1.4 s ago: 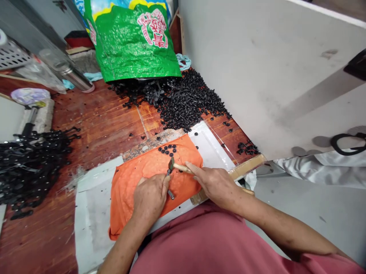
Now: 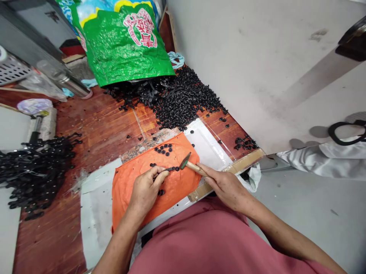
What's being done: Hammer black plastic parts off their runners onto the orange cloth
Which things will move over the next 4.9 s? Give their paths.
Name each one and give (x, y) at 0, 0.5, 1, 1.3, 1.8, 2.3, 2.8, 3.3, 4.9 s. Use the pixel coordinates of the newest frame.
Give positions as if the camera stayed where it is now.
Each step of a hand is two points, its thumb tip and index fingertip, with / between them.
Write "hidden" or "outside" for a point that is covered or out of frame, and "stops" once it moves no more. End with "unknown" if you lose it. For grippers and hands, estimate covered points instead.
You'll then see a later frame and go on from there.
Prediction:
small hammer with green head and wooden handle: (192, 166) (193, 166) (192, 166) (190, 168) (188, 167) (189, 166) (190, 163) (188, 165) (196, 158)
right hand: (205, 177)/(192, 164) (206, 178)/(194, 164) (206, 178)/(192, 163) (204, 178)/(192, 165) (202, 178)/(192, 164) (204, 176)/(193, 163) (208, 176)/(196, 159) (206, 178)/(193, 161) (205, 167)/(197, 154)

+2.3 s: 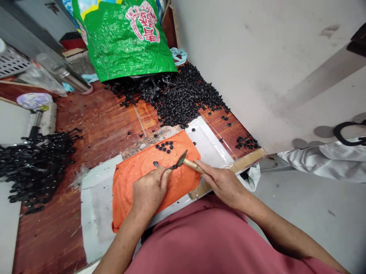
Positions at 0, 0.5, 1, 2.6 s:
small hammer with green head and wooden handle: (190, 164) (192, 161) (189, 163) (197, 156)
right hand: (205, 174)/(194, 161) (209, 174)/(198, 157) (207, 176)/(195, 159) (206, 166)/(199, 152)

